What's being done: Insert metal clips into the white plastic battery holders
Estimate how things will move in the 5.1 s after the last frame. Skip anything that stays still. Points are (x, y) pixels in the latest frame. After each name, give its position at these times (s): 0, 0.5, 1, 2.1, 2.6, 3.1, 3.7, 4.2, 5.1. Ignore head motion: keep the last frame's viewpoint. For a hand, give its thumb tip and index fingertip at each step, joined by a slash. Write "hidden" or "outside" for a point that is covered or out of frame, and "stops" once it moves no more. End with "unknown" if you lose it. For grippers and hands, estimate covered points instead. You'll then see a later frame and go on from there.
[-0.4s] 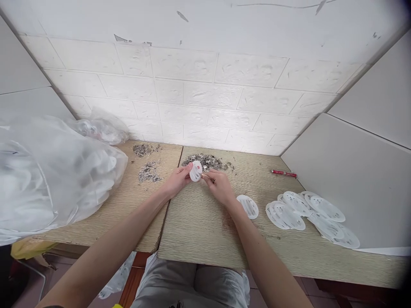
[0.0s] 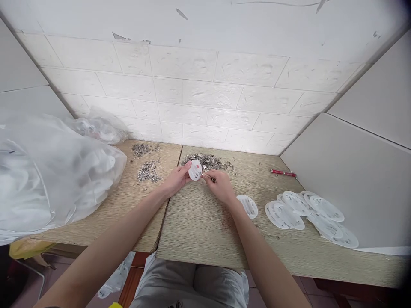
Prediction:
left hand: (191, 162)/(199, 166) (192, 162)/(200, 168) (194, 162)/(201, 169) (195, 164)/(201, 171) (196, 166)/(203, 173) (193, 163)/(200, 171) (194, 163)/(201, 170) (196, 167)/(201, 176) (201, 172)/(203, 181)

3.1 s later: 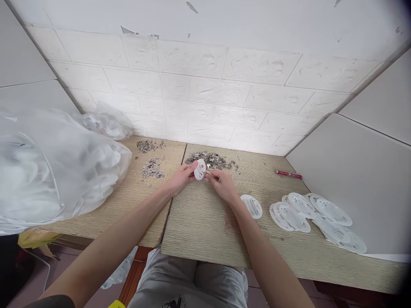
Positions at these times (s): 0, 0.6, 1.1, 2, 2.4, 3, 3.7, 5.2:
round white plastic battery holder: (200, 169) (200, 170) (201, 171) (203, 174) (202, 170) (202, 172) (202, 170) (204, 177)
thin stick tool: (210, 175) (210, 174) (208, 175) (208, 177) (211, 176) (209, 177) (211, 174) (217, 169)
left hand: (198, 161)/(205, 169) (199, 161)/(205, 169) (201, 165)/(205, 174) (206, 170)/(207, 179) (201, 163)/(206, 170) (203, 166)/(208, 171) (203, 164)/(207, 170) (206, 174)/(204, 170)
right hand: (207, 174)/(212, 184) (207, 175)/(211, 184) (208, 176)/(206, 183) (210, 178)/(206, 183) (209, 176)/(216, 183) (209, 177)/(213, 185) (210, 175)/(214, 184) (208, 170)/(206, 172)

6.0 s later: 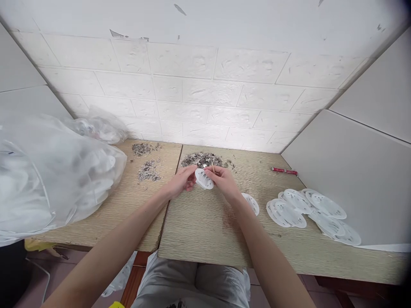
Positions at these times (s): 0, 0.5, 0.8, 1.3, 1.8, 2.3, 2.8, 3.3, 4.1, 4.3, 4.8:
round white plastic battery holder: (204, 179) (202, 187) (201, 188) (198, 204) (194, 220) (195, 223) (188, 179) (202, 179) (202, 172) (202, 172) (327, 189)
thin stick tool: (213, 167) (212, 174) (211, 174) (219, 169) (222, 168) (220, 168) (221, 168) (217, 169) (216, 169) (215, 169) (353, 193)
left hand: (199, 166)/(198, 175) (201, 180)/(199, 181) (199, 180)/(200, 179) (195, 198)/(196, 200) (194, 210)/(198, 217) (197, 210)/(200, 212) (196, 166)/(193, 169) (201, 175)/(199, 172) (197, 165)/(197, 165) (198, 166)/(197, 166) (197, 167)/(199, 168)
right hand: (204, 170)/(203, 174) (203, 176)/(201, 180) (201, 176)/(200, 179) (211, 168)/(209, 172) (216, 165)/(212, 169) (213, 167)/(210, 171) (214, 167)/(211, 172) (209, 167)/(208, 176) (209, 168)/(207, 167) (205, 171)/(205, 163) (337, 194)/(339, 188)

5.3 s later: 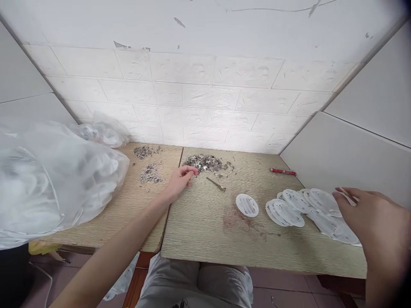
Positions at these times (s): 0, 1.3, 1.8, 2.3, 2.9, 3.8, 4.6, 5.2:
round white plastic battery holder: (247, 205) (196, 173) (198, 176) (200, 179) (203, 182) (200, 188) (200, 186) (206, 179)
thin stick tool: (347, 195) (222, 170) (223, 172) (216, 173) (212, 174) (212, 177) (213, 175) (213, 171)
left hand: (195, 172)/(198, 173) (200, 175)/(197, 171) (200, 173)/(200, 171) (198, 172)/(202, 174) (203, 175)/(205, 177) (205, 176)/(203, 180) (205, 176)/(203, 179) (202, 172)/(207, 169)
right hand: (331, 191)/(334, 188) (218, 170)/(216, 169) (219, 168)/(216, 171) (209, 173)/(208, 173) (208, 174)/(204, 174) (204, 179)/(205, 181) (201, 177)/(202, 177) (211, 170)/(210, 174)

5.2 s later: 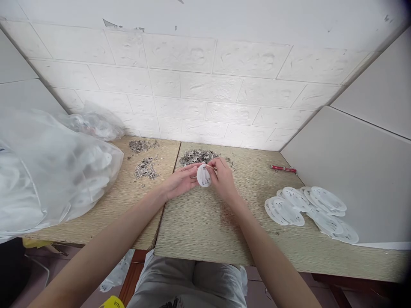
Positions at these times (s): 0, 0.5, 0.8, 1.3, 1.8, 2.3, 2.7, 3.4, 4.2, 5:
round white plastic battery holder: (204, 175) (201, 173) (197, 175) (196, 174) (194, 174) (194, 175) (192, 173) (199, 176) (200, 174) (203, 175)
thin stick tool: (211, 167) (222, 161) (214, 166) (213, 168) (209, 172) (206, 174) (214, 170) (213, 171) (214, 171) (219, 169)
left hand: (199, 168)/(205, 164) (205, 178)/(204, 163) (206, 184)/(198, 167) (204, 177)/(200, 173) (204, 177)/(200, 177) (202, 179)/(198, 181) (201, 173)/(197, 172) (199, 167)/(206, 172) (200, 166)/(204, 167) (203, 170)/(206, 168)
right hand: (209, 165)/(208, 170) (218, 158)/(218, 162) (206, 166)/(204, 162) (206, 167)/(205, 167) (205, 172)/(203, 175) (203, 174)/(200, 177) (210, 168)/(209, 172) (204, 169)/(206, 174) (209, 169)/(209, 176) (206, 169)/(209, 173)

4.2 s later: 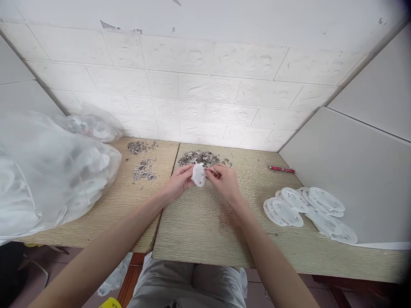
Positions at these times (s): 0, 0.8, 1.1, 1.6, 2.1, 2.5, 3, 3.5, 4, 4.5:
round white plastic battery holder: (198, 175) (201, 177) (202, 176) (196, 183) (197, 184) (196, 185) (199, 170) (195, 171) stops
thin stick tool: (213, 172) (218, 170) (220, 168) (207, 173) (211, 172) (210, 171) (212, 171) (204, 172) (204, 176) (205, 177)
left hand: (199, 167)/(203, 168) (201, 171)/(204, 170) (197, 166)/(204, 170) (200, 170)/(199, 178) (205, 176)/(203, 177) (203, 177)/(201, 176) (196, 164)/(201, 163) (192, 161)/(197, 167) (194, 162)/(198, 169) (196, 162)/(198, 168)
right hand: (208, 170)/(207, 177) (205, 170)/(208, 174) (206, 170)/(208, 173) (200, 173)/(203, 178) (198, 173)/(201, 173) (199, 174)/(199, 175) (209, 164)/(205, 166) (204, 173)/(197, 171) (204, 176)/(198, 176) (205, 177)/(197, 180)

